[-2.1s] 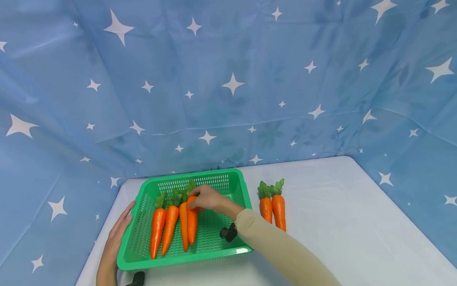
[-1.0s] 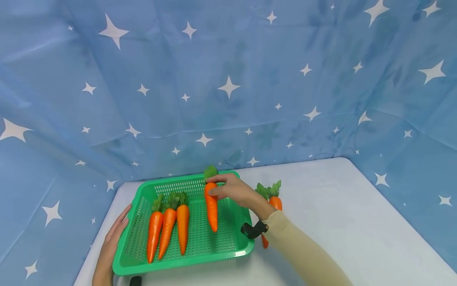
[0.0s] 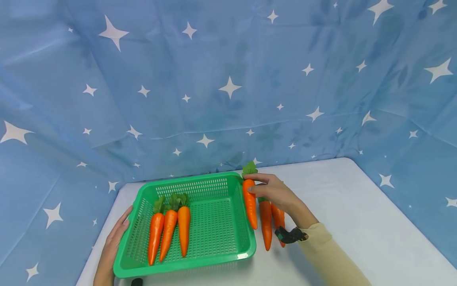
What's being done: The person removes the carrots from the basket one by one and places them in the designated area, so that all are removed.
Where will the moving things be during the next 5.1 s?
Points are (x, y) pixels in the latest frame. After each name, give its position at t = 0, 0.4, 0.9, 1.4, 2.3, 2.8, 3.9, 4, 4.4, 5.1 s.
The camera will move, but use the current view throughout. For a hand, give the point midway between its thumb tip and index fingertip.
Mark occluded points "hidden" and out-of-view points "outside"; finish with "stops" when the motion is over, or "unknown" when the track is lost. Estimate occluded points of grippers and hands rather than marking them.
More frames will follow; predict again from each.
orange toy carrot: (250, 199) (267, 201) (283, 204) (295, 210) (291, 214) (290, 217) stops
right hand: (250, 184) (264, 185) (283, 189) (295, 194) (292, 200) (291, 200) (299, 183) (298, 180) (289, 173) (263, 163)

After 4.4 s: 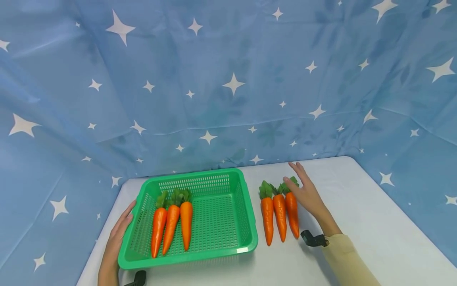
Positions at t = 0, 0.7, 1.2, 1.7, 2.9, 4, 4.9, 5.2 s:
right hand: (290, 170) (266, 160) (246, 157) (226, 156) (185, 178) (183, 198) (184, 211) (185, 213)

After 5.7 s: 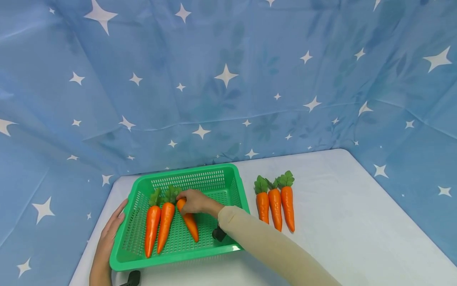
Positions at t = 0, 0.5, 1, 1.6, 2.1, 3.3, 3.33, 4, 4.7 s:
light orange toy carrot: (188, 217) (186, 215) (185, 211) (183, 202) (193, 192) (244, 190) (246, 190) (269, 196) (295, 198)
right hand: (181, 209) (181, 206) (180, 202) (178, 190) (189, 179) (243, 174) (244, 174) (269, 179) (297, 183)

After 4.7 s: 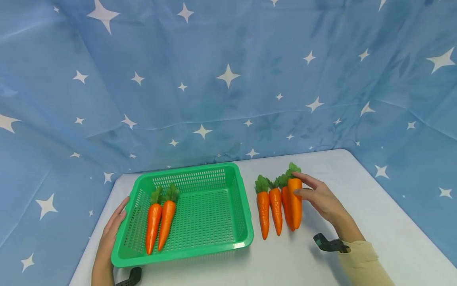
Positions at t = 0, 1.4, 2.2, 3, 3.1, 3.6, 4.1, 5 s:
right hand: (297, 183) (303, 187) (300, 166) (254, 150) (247, 149) (215, 149) (194, 160) (167, 183)

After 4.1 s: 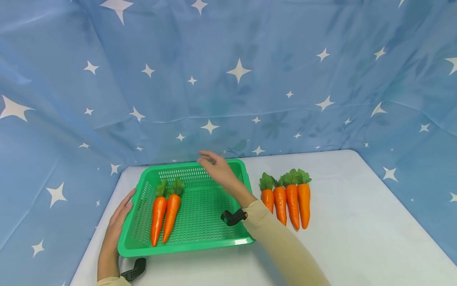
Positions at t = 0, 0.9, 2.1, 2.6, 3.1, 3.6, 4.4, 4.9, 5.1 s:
right hand: (201, 155) (173, 177) (171, 198) (170, 205) (172, 207) (173, 207) (171, 199) (167, 196) (167, 195)

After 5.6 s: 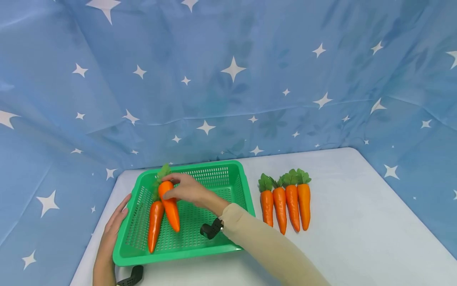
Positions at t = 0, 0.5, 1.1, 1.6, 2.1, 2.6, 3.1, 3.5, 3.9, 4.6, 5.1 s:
orange toy carrot: (169, 203) (187, 194) (214, 187) (234, 186) (262, 188) (288, 198) (318, 201) stops
right hand: (164, 191) (182, 181) (210, 172) (232, 171) (260, 172) (288, 180) (318, 185) (323, 190) (320, 189) (323, 186) (330, 181)

